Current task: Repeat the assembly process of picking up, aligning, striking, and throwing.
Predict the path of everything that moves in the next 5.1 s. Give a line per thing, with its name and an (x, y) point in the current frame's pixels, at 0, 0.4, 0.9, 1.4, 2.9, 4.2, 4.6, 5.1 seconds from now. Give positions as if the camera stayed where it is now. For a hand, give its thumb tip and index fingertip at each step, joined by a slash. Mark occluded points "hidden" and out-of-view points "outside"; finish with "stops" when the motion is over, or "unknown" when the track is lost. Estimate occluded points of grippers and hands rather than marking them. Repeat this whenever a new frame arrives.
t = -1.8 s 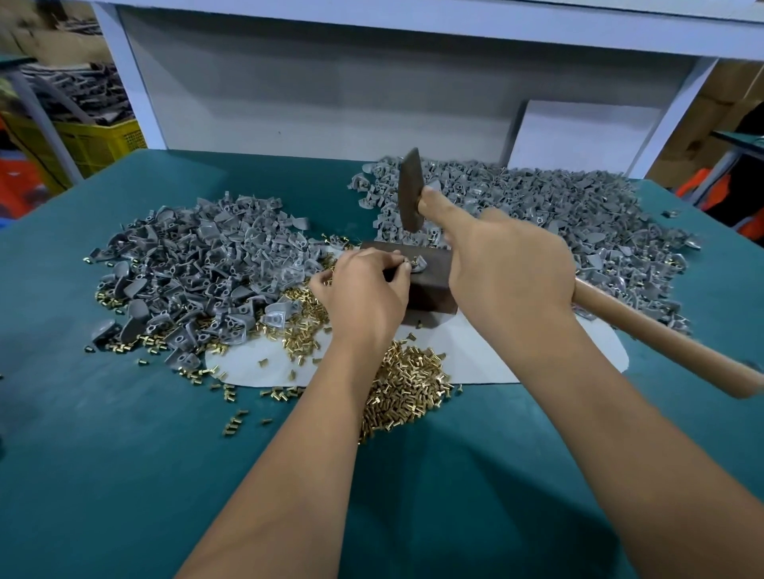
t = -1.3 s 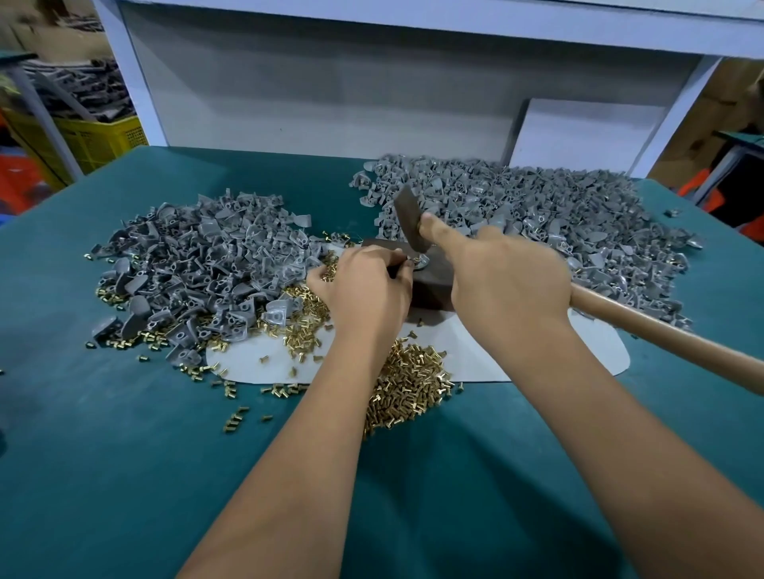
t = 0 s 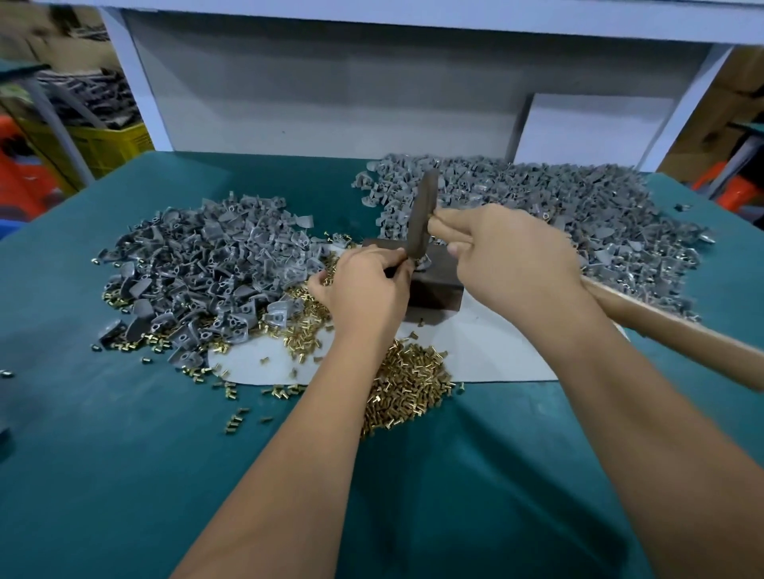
hammer with wooden handle: (587, 290) (576, 282) (564, 275) (568, 335) (567, 358) stops
small gray plastic clip: (420, 263) (420, 260) (419, 261) (413, 249) (334, 248) (417, 259) (408, 255) (409, 256)
left hand: (404, 253)/(404, 247) (404, 250)/(404, 248) (406, 253)/(405, 250) (401, 244)/(410, 244) (308, 263)/(331, 226) (395, 259)/(409, 231) (394, 253)/(407, 236) (379, 253)/(396, 221)
right hand: (460, 234)/(433, 196) (476, 223)/(455, 181) (465, 217)/(448, 179) (513, 273)/(516, 268) (406, 262)/(387, 240) (439, 256)/(430, 229) (434, 261)/(415, 224) (391, 311)/(390, 312)

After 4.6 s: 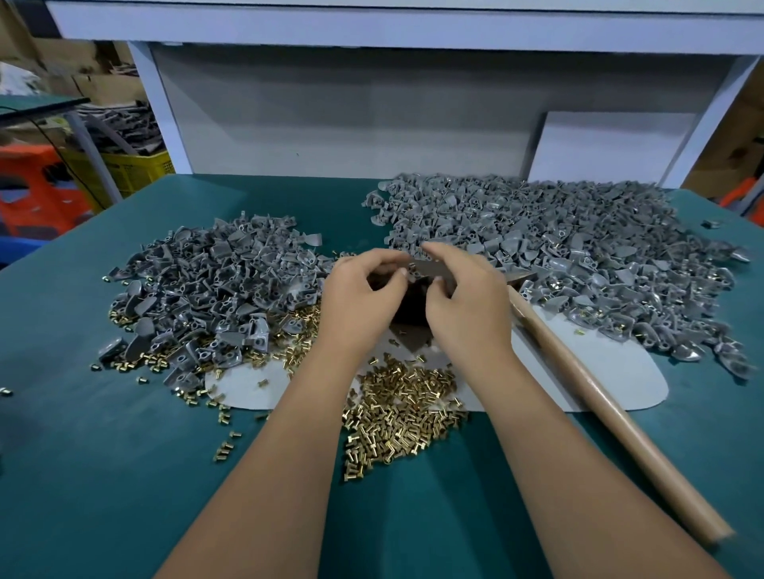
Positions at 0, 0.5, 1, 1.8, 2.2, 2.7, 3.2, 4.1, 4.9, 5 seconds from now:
left hand: (399, 272)/(413, 255) (385, 272)/(403, 239) (391, 274)/(399, 239) (410, 279)/(410, 246) (413, 277)/(406, 245) (411, 277)/(409, 247) (413, 278)/(412, 250) (410, 280)/(416, 257) stops
right hand: (441, 280)/(421, 242) (396, 332)/(394, 334) (421, 276)/(417, 276) (430, 273)/(411, 230) (426, 274)/(407, 225) (428, 263)/(417, 264) (419, 267)/(417, 275) stops

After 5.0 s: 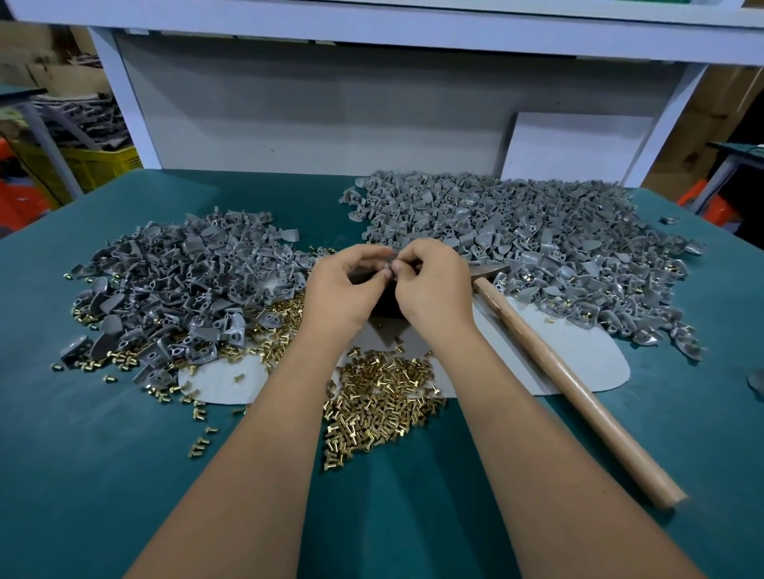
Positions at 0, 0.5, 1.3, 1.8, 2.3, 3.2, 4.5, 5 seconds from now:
hammer with wooden handle: (553, 368) (553, 368) (556, 365) (542, 275) (547, 314) (498, 290) (553, 374) (553, 374)
left hand: (387, 275)/(395, 252) (387, 269)/(392, 248) (385, 269)/(390, 264) (387, 265)/(390, 263) (386, 264)/(388, 262) (384, 262)/(385, 258) (373, 259)/(377, 251) (380, 266)/(385, 262)
right hand: (399, 259)/(393, 267) (418, 248)/(405, 265) (489, 297)/(508, 303) (480, 234)/(469, 189) (460, 254)/(439, 214) (454, 253)/(451, 220) (404, 269)/(392, 270) (391, 260)/(387, 264)

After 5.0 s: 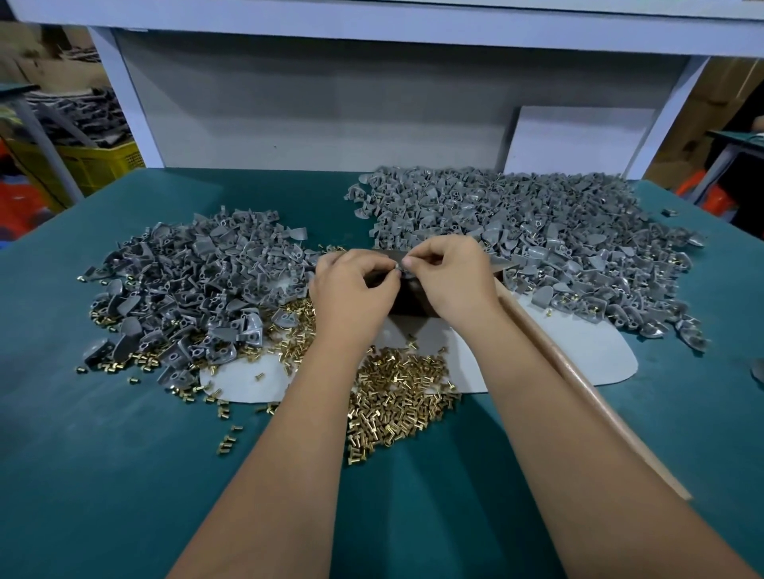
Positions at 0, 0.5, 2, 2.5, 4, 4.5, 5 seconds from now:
right hand: (402, 259)/(399, 263) (406, 259)/(403, 266) (410, 256)/(405, 266) (410, 259)/(404, 268) (416, 264)/(410, 268) (414, 260)/(408, 269) (436, 244)/(418, 244)

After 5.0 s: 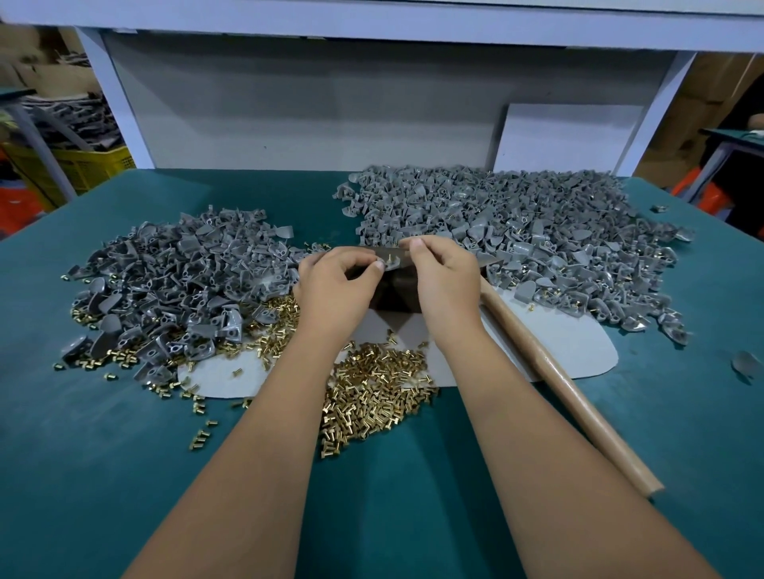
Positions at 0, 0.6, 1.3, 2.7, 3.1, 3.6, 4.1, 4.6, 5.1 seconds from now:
hammer with wooden handle: (542, 363) (530, 343) (530, 285) (490, 282) (503, 277) (486, 279) (480, 285) (497, 282) (506, 269)
right hand: (416, 239)/(399, 239) (473, 288)/(497, 301) (458, 241)/(441, 193) (440, 244)/(438, 231) (458, 239)/(450, 231) (442, 254)/(438, 244) (442, 261)/(437, 258) (460, 259)/(454, 248) (460, 232)/(462, 219)

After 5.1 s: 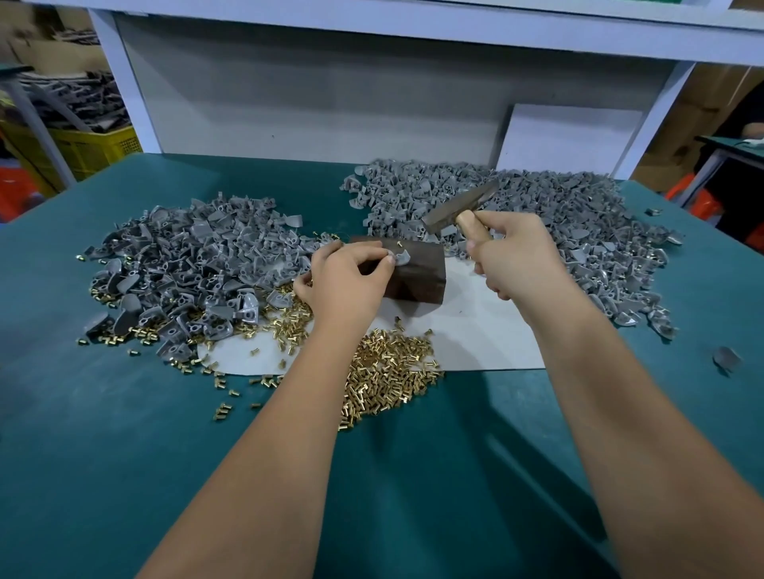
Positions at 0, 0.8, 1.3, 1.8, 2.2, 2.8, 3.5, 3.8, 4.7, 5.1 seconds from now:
hammer with wooden handle: (511, 263) (510, 326) (532, 349) stops
small gray plastic clip: (401, 257) (367, 230) (387, 259) (405, 263) (397, 263) stops
small brass rivet: hidden hidden hidden (454, 263) (444, 247) (398, 257) stops
left hand: (389, 253)/(392, 251) (355, 231)/(359, 223) (376, 252)/(381, 248) (395, 257)/(398, 256) (386, 256)/(391, 252) (389, 261)/(394, 257) stops
right hand: (468, 227)/(471, 214) (432, 268)/(440, 275) (401, 305)/(402, 309) (458, 259)/(451, 262) (443, 248)/(442, 242) (405, 259)/(390, 229) (409, 260)/(395, 228) (409, 262)/(396, 215) (406, 249)/(399, 251) (403, 256)/(399, 261)

